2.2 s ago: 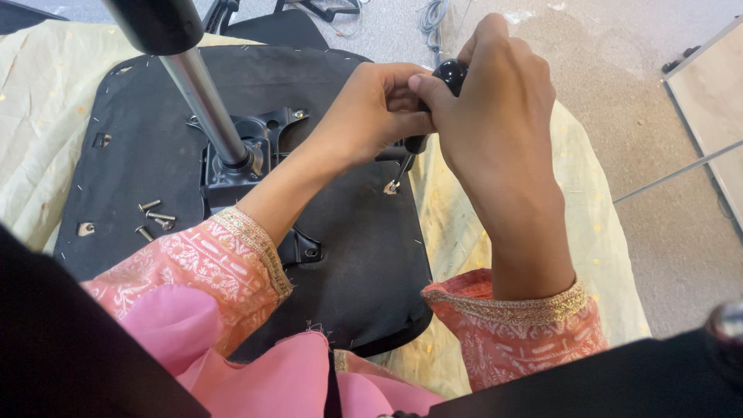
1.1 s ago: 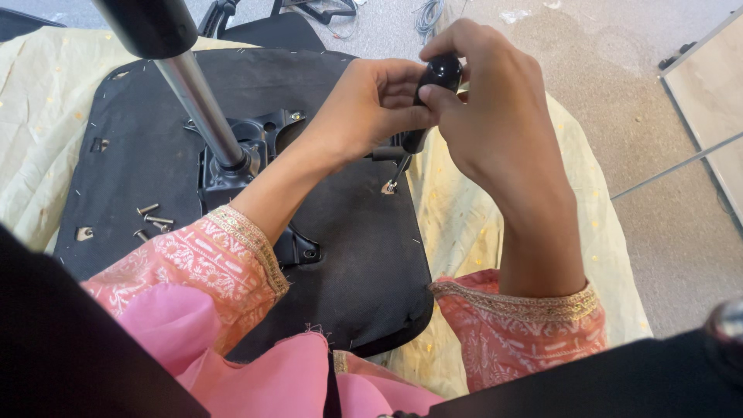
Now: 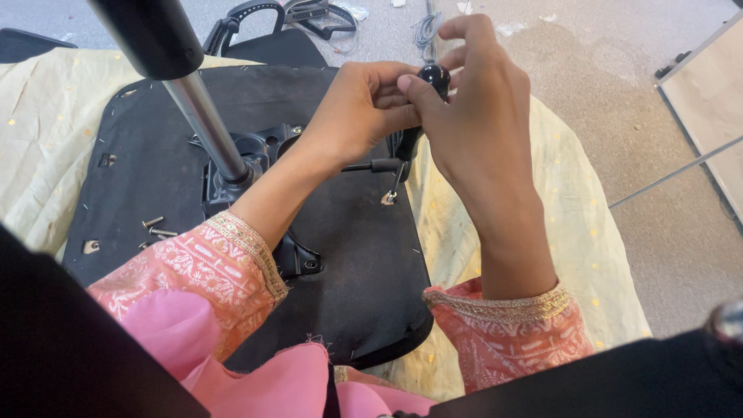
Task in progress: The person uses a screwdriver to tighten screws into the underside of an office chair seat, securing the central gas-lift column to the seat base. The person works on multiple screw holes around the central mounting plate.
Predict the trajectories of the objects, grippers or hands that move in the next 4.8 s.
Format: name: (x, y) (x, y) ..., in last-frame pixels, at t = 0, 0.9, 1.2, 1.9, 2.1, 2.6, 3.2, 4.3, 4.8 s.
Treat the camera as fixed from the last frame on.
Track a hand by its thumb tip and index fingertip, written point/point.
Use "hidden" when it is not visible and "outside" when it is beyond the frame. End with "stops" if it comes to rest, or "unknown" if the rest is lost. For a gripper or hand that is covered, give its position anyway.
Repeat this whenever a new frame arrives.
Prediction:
black-handled screwdriver: (410, 139) (416, 135) (418, 138) (415, 136) (415, 140) (410, 145) (406, 141) (308, 214) (306, 213)
left hand: (425, 112)/(430, 91) (427, 109)/(437, 81) (431, 110)/(440, 86) (430, 116)/(440, 85) (428, 115)/(434, 86) (417, 127)/(422, 91) (371, 163)/(377, 132) (305, 193)/(326, 199) (300, 191)/(323, 197)
right hand: (407, 77)/(448, 30) (426, 81)/(427, 38) (420, 69)/(467, 81) (450, 94)/(426, 68) (419, 89)/(432, 60) (403, 88)/(455, 85) (419, 93)/(430, 56) (372, 196)/(398, 196) (389, 195)/(392, 193)

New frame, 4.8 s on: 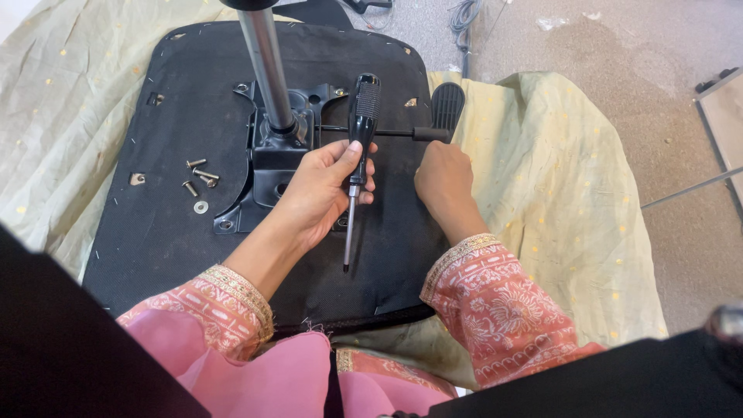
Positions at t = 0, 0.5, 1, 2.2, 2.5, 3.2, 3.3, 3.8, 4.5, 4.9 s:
black-handled screwdriver: (358, 165) (356, 164) (354, 162) (358, 167) (356, 168) (355, 171) (356, 171) (357, 176) (364, 178) (355, 184)
left hand: (357, 142)/(376, 151) (356, 138)/(375, 148) (352, 138)/(372, 148) (356, 141)/(375, 151) (355, 142)/(373, 151) (354, 144)/(372, 153) (355, 145)/(373, 154) (357, 150)/(375, 159) (366, 152)/(382, 161) (355, 159)/(372, 168)
right hand: (430, 166)/(433, 165) (428, 166)/(429, 168) (415, 164)/(433, 171) (423, 162)/(438, 173) (427, 161)/(428, 163) (424, 163)/(422, 167) (423, 162)/(421, 167) (416, 168)/(415, 162) (420, 157)/(433, 174) (419, 161)/(431, 162)

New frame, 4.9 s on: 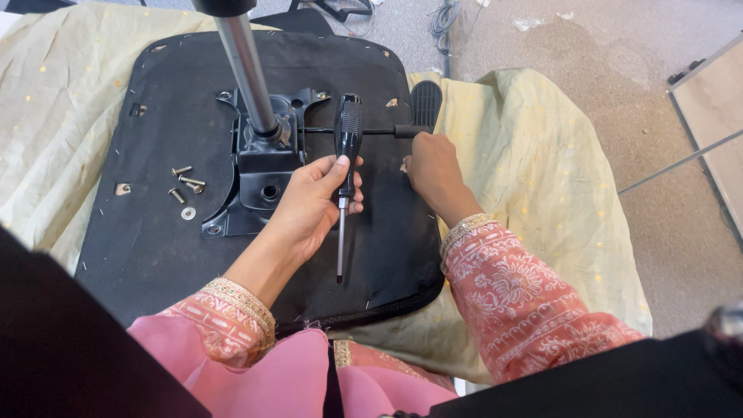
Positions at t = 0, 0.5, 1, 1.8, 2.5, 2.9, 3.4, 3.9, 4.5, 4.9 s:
black-handled screwdriver: (345, 181) (346, 192) (292, 204) (194, 213) (256, 177) (285, 183) (303, 184) (316, 183) (333, 172) (341, 166)
silver screw: hidden (407, 155) (323, 168) (235, 185) (160, 200) (171, 196) (183, 197) (195, 198) stops
left hand: (344, 156)/(361, 164) (344, 171)/(361, 178) (318, 175)/(314, 195) (209, 180)/(211, 189) (148, 197)/(159, 202) (174, 197)/(176, 199) (183, 196)/(188, 204) (183, 195)/(191, 204) (247, 146)/(260, 169) (331, 148)/(341, 166)
right hand: (407, 157)/(419, 158) (418, 152)/(411, 145) (332, 171)/(333, 173) (239, 257)/(232, 253) (300, 216)/(293, 216) (324, 223)/(315, 222) (339, 225)/(329, 224) (349, 223)/(339, 222) (362, 214)/(352, 212) (370, 211)/(361, 207)

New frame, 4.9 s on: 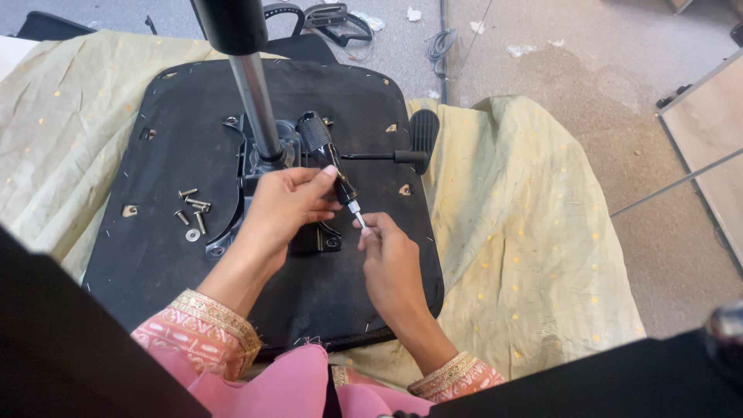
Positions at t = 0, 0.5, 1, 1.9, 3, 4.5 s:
black-handled screwdriver: (340, 186) (340, 178) (349, 175) (371, 53) (356, 52) (334, 54)
left hand: (331, 169)/(340, 186) (354, 179)/(351, 195) (358, 188)/(356, 187) (317, 146)/(317, 141) (314, 154)/(320, 151) (314, 157)/(320, 153)
right hand: (368, 229)/(359, 225) (365, 209)/(359, 220) (343, 143)/(368, 130) (377, 4)/(396, 10) (354, 11)/(380, 12) (320, 30)/outside

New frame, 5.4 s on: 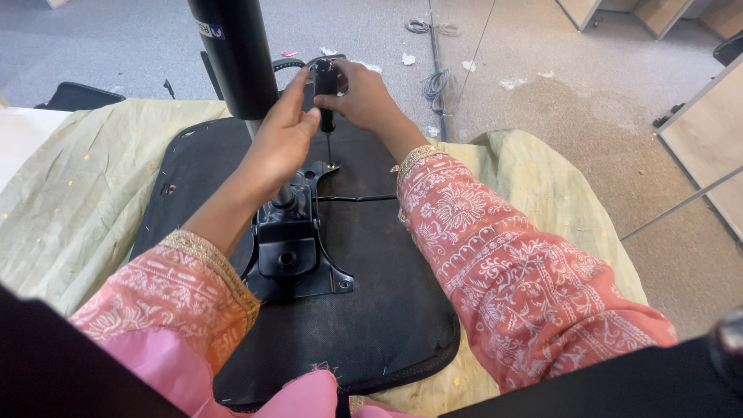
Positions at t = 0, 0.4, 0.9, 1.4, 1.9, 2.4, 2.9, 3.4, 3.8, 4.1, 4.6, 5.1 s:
left hand: (315, 111)/(303, 71) (321, 87)/(309, 53) (322, 64)/(338, 60) (328, 63)/(338, 58) (311, 153)/(331, 156) (291, 70)/(301, 68) (326, 58)/(343, 56) (329, 60)/(334, 69) (331, 62)/(329, 75) (327, 60)/(337, 72) stops
right hand: (320, 104)/(333, 81) (330, 107)/(325, 83) (327, 104)/(331, 86) (322, 81)/(350, 64) (319, 84)/(352, 66) (319, 80)/(352, 63) (325, 80)/(344, 62) (328, 79)/(349, 56) (323, 77)/(344, 61) (333, 81)/(330, 52) (319, 73)/(347, 50) (340, 76)/(322, 52)

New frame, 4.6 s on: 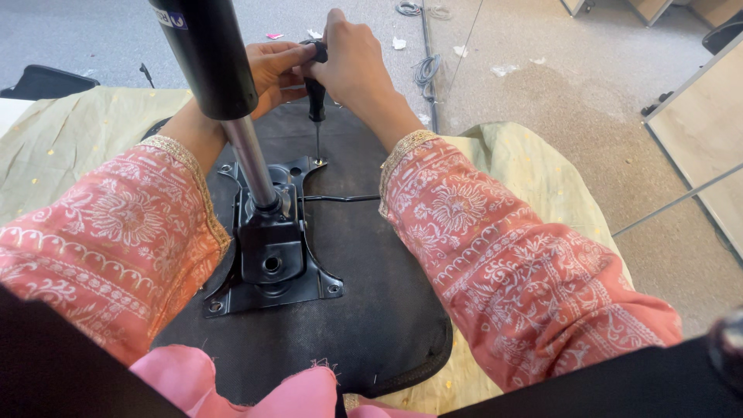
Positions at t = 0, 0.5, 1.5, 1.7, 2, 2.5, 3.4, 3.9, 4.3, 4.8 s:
right hand: (302, 65)/(331, 39) (324, 68)/(303, 41) (298, 70)/(321, 38) (300, 65)/(321, 36) (323, 61)/(308, 43) (301, 66)/(319, 33) (301, 61)/(314, 32) (299, 74)/(311, 38) (302, 73)/(315, 45) (303, 65)/(315, 41)

